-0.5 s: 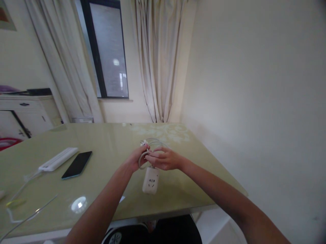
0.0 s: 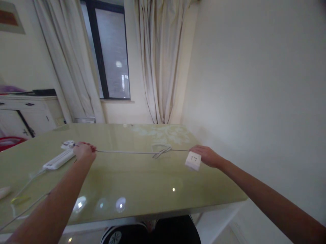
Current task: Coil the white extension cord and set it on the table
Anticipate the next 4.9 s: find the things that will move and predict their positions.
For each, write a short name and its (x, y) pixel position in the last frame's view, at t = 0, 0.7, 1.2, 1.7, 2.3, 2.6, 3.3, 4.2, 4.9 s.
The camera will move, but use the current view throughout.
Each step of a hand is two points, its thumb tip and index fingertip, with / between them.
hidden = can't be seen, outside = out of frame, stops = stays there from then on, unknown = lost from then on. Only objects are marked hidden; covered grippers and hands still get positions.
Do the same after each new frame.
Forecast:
white extension cord with socket and plug: (159, 153) (161, 163) (174, 172) (174, 172) (173, 174) (168, 170) (163, 166) (154, 170) (154, 171)
right hand: (192, 155)/(189, 156) (180, 127)/(178, 132) (190, 130)/(184, 136) (162, 130)/(158, 139) (183, 129)/(180, 139) (183, 131)/(180, 141) (160, 149)/(162, 151) (169, 155)/(173, 163) (166, 159)/(172, 162)

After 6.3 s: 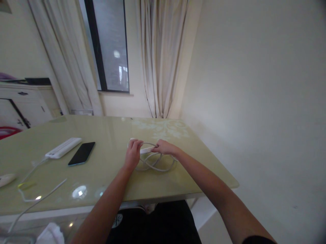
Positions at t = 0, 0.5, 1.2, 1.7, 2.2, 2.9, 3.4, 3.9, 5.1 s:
white extension cord with socket and plug: (150, 155) (157, 151) (158, 146) (142, 141) (128, 137) (149, 140) (157, 146) (157, 148) (153, 153)
left hand: (141, 144)/(143, 143) (141, 143)/(142, 143) (153, 153)/(155, 146) (132, 146)/(140, 144) (122, 139)/(125, 137) (163, 150)/(165, 148) (148, 147)/(143, 143) (148, 143)/(145, 142) (148, 141)/(144, 138)
right hand: (151, 151)/(156, 153) (162, 136)/(164, 132) (166, 142)/(167, 137) (169, 144)/(169, 139) (161, 145)/(159, 141) (167, 140)/(165, 140) (164, 144)/(163, 144) (167, 141)/(165, 141) (159, 146)/(158, 142)

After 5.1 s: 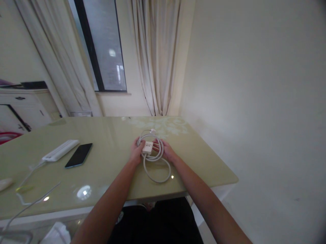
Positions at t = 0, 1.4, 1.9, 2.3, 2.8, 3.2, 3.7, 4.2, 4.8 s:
white extension cord with socket and plug: (151, 152) (152, 144) (154, 143) (155, 140) (153, 142) (157, 144) (158, 144) (160, 145) (162, 148)
left hand: (146, 140)/(141, 137) (135, 139)/(135, 140) (136, 136)/(137, 137) (145, 138)/(145, 140) (133, 139)/(136, 141) (127, 137)/(136, 138) (140, 139)/(143, 138) (150, 143)/(148, 139) (148, 149)/(149, 144)
right hand: (156, 144)/(156, 140) (188, 136)/(183, 136) (186, 137)/(185, 138) (145, 151)/(145, 148) (181, 135)/(179, 135) (186, 136)/(184, 137) (181, 134)/(178, 135) (178, 134)/(175, 135) (177, 135)/(171, 136)

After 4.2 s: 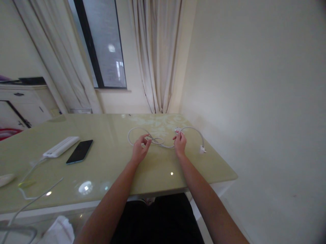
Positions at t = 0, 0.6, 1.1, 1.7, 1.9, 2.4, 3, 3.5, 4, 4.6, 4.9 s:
white extension cord with socket and plug: (160, 142) (162, 145) (162, 145) (158, 143) (158, 144) (157, 146) (152, 144) (144, 148) stops
left hand: (150, 140)/(149, 135) (148, 145)/(149, 141) (147, 142)/(148, 145) (152, 146)/(156, 137) (152, 143)/(155, 136) (158, 146)/(157, 142) (148, 142)/(148, 145) (156, 144)/(158, 144) (153, 143)/(155, 138) (155, 143)/(157, 135) (154, 144)/(156, 141)
right hand: (179, 131)/(175, 132) (178, 133)/(172, 133) (173, 132)/(172, 134) (161, 138)/(161, 140) (164, 135)/(164, 138) (161, 136)/(163, 143) (166, 135)/(169, 134) (160, 138)/(161, 138) (163, 137)/(164, 136) (157, 140)/(159, 139) (154, 146)/(158, 137)

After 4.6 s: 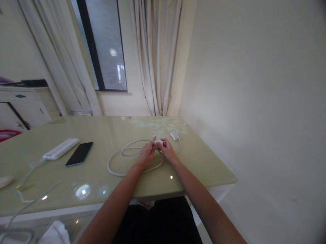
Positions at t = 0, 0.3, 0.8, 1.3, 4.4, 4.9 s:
white extension cord with socket and plug: (142, 150) (142, 150) (152, 149) (152, 146) (172, 62) (179, 112)
left hand: (155, 146)/(157, 138) (154, 147)/(156, 144) (152, 146)/(153, 145) (143, 144)/(143, 142) (55, 68)/(45, 72) (117, 94)/(105, 95)
right hand: (157, 143)/(159, 141) (154, 149)/(158, 140) (160, 141)/(163, 138) (167, 138)/(167, 139) unknown

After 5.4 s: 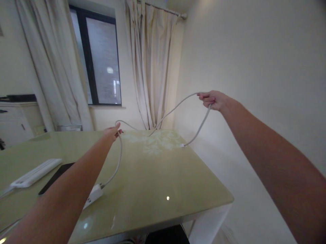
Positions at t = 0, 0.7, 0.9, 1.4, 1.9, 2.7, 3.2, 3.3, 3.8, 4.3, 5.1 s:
white extension cord with socket and plug: (151, 130) (144, 144) (143, 144) (143, 137) (145, 137) (150, 140) (153, 143) (153, 144) (151, 147) stops
left hand: (124, 123)/(118, 126) (95, 199)/(99, 183) (96, 200)/(100, 189) (132, 162)/(127, 164) (149, 162)/(153, 159) (155, 164)/(157, 168) (139, 159)/(141, 156) (137, 158)/(139, 155) (127, 157)/(125, 148) (141, 163)/(140, 148) (154, 172)/(148, 154)
right hand: (196, 96)/(198, 91) (178, 87)/(181, 87) (175, 86)/(177, 86) (169, 87)/(168, 84) (174, 98)/(173, 94) (187, 122)/(188, 120) (173, 152)/(176, 149) (171, 153)/(172, 151) (148, 164)/(151, 168) (146, 167)/(149, 170) (149, 167)/(151, 170)

